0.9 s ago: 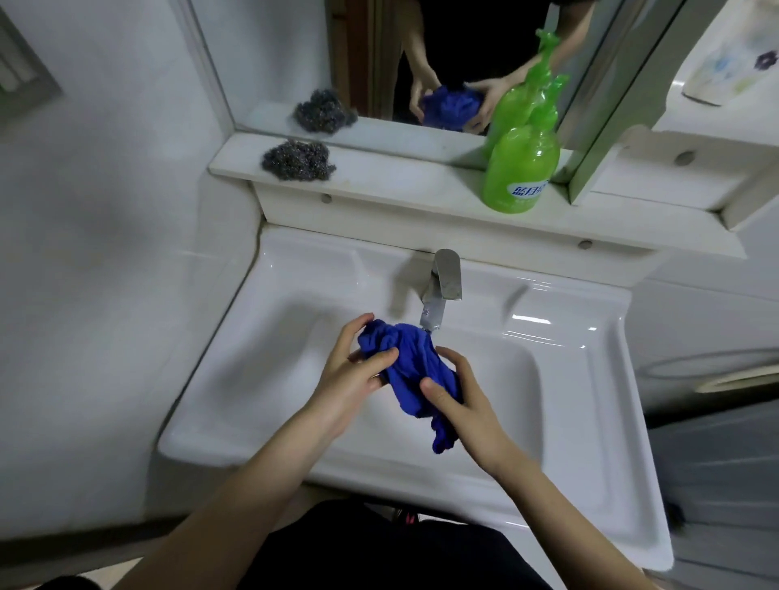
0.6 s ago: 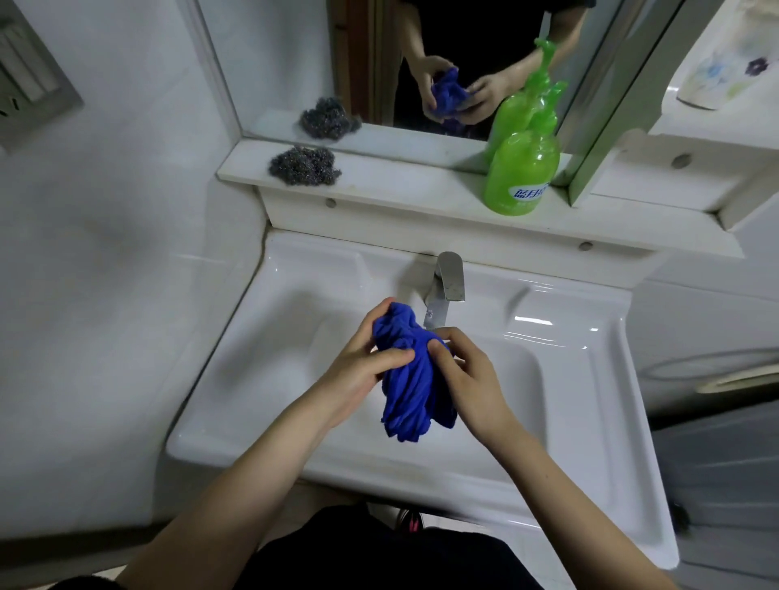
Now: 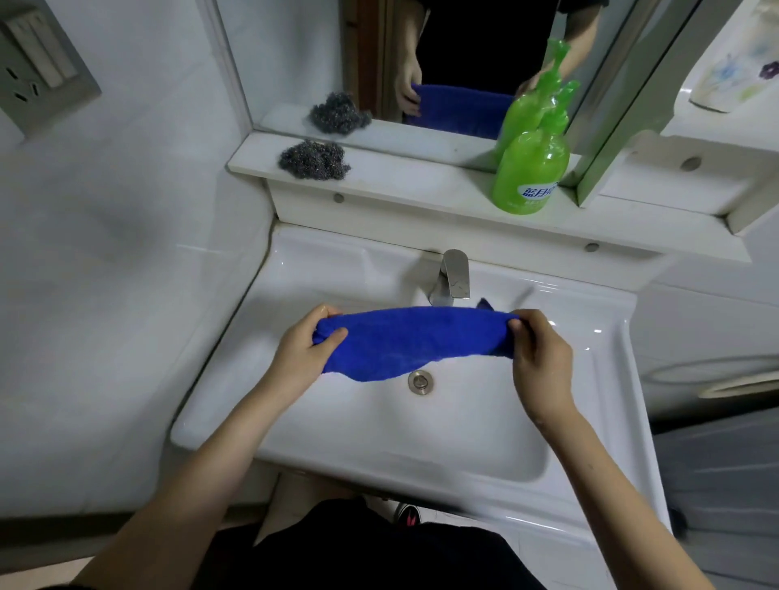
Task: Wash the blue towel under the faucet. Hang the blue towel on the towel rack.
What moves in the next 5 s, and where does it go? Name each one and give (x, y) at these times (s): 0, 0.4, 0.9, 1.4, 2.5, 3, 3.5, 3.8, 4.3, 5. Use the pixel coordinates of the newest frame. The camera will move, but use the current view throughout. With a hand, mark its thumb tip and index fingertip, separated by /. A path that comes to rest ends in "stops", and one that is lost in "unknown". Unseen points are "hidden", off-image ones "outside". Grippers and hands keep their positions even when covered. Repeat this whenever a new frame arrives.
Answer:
blue towel: (411, 337) (415, 358) (423, 354) (517, 578) outside outside outside outside outside outside
left hand: (343, 331)/(346, 324) (338, 314)/(342, 315) (341, 343)/(342, 348) (395, 443)/(407, 443) outside (776, 542)/outside (778, 472)/outside outside outside outside
right hand: (517, 322)/(503, 326) (512, 349)/(499, 361) (512, 347)/(501, 364) outside outside outside outside outside outside outside

